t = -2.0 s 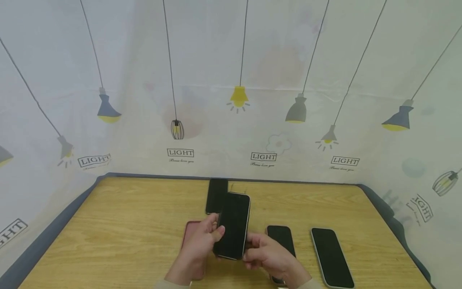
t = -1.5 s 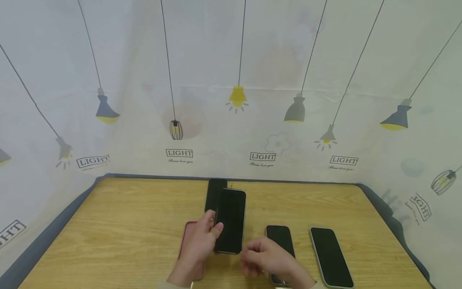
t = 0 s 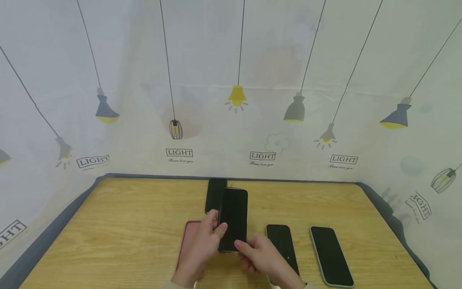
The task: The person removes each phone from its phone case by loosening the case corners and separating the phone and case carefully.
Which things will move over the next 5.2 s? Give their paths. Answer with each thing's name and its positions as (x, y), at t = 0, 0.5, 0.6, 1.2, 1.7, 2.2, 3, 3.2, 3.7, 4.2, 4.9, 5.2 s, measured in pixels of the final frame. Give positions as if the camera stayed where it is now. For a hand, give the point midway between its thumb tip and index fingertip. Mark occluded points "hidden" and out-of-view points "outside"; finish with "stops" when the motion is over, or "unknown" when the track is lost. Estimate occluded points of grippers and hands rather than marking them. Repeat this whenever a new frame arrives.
black-screen smartphone with silver edges: (233, 220) (234, 219) (234, 219) (241, 218) (249, 214) (254, 209) (259, 202) (259, 199) (256, 198) (252, 197) stops
black phone case: (232, 222) (232, 222) (232, 221) (223, 223) (228, 226) (230, 229) (229, 234) (230, 235) (231, 238) stops
left hand: (227, 217) (226, 217) (226, 216) (223, 218) (224, 221) (224, 225) (223, 229) (222, 230) (224, 232) (224, 234) stops
right hand: (237, 245) (242, 240) (243, 240) (250, 239) (256, 234) (260, 229) (264, 220) (264, 217) (261, 213) (258, 212) (254, 211) (254, 208)

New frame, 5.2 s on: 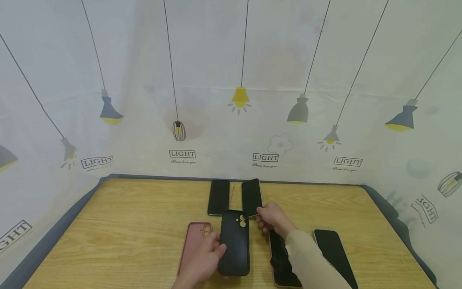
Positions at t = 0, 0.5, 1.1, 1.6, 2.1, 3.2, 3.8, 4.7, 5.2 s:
black phone case: (235, 242) (234, 242) (234, 245) (238, 251) (238, 253) (240, 256) (236, 252) stops
left hand: (226, 237) (227, 236) (227, 238) (230, 242) (231, 247) (227, 247) (255, 242) (280, 257) (283, 261)
right hand: (257, 210) (258, 212) (265, 209) (270, 210) (271, 210) (274, 213) (286, 222) (299, 225) (300, 225)

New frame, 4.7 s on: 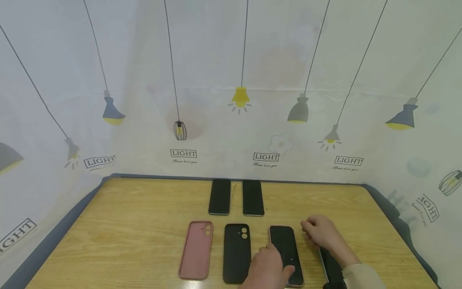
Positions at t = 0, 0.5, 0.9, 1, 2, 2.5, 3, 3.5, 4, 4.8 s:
black smartphone: (286, 250) (286, 250) (287, 250) (287, 249) (285, 252) (280, 248) (278, 244) stops
pink phone case: (286, 251) (286, 251) (287, 251) (287, 251) (284, 253) (279, 248) (277, 245) stops
left hand: (280, 256) (284, 260) (283, 259) (284, 259) (279, 254) (275, 249) (272, 246) stops
right hand: (300, 224) (300, 224) (301, 224) (301, 223) (297, 223) (292, 222) (285, 218) (280, 213) stops

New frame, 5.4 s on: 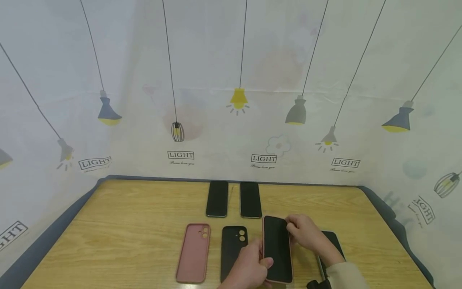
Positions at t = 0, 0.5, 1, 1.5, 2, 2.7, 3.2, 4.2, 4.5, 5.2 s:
black smartphone: (278, 249) (278, 246) (278, 245) (275, 243) (272, 237) (269, 233) stops
pink phone case: (277, 250) (277, 246) (277, 246) (275, 244) (271, 238) (268, 234) stops
left hand: (271, 248) (270, 248) (270, 248) (268, 246) (264, 240) (261, 236) stops
right hand: (282, 222) (281, 219) (281, 216) (281, 214) (279, 225) (275, 236) (275, 245) (276, 251) stops

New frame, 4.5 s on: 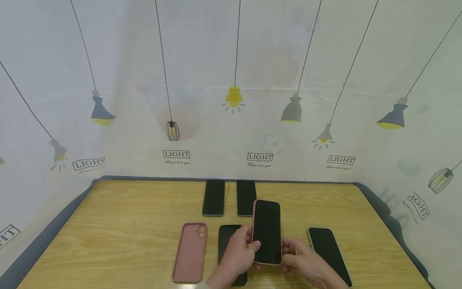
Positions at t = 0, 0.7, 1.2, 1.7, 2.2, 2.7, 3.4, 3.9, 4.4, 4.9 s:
black smartphone: (268, 232) (266, 231) (264, 229) (267, 231) (268, 230) (268, 229) (274, 226) (283, 221) (288, 215) (291, 206)
pink phone case: (266, 233) (265, 232) (263, 230) (265, 231) (266, 232) (264, 230) (254, 229) (263, 236) (267, 239) (269, 243)
left hand: (259, 235) (258, 234) (257, 232) (258, 233) (260, 232) (260, 233) (259, 234) (260, 238) (261, 242) (262, 245)
right hand: (272, 248) (273, 248) (276, 261) (275, 258) (274, 257) (277, 252) (284, 246) (292, 239) (295, 231) (297, 221)

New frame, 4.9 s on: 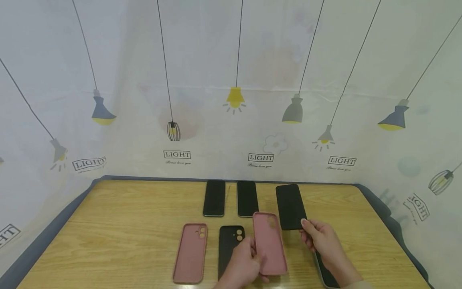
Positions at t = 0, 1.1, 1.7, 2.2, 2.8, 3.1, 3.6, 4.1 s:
black smartphone: (292, 206) (286, 201) (282, 201) stops
pink phone case: (270, 244) (273, 250) (274, 251) (274, 251) (275, 252) (275, 252) stops
left hand: (263, 246) (264, 252) (266, 253) (266, 253) (265, 253) (265, 253) (266, 255) (268, 256)
right hand: (298, 222) (293, 213) (287, 213) (287, 215) (288, 216) (288, 216) (290, 214) (291, 212)

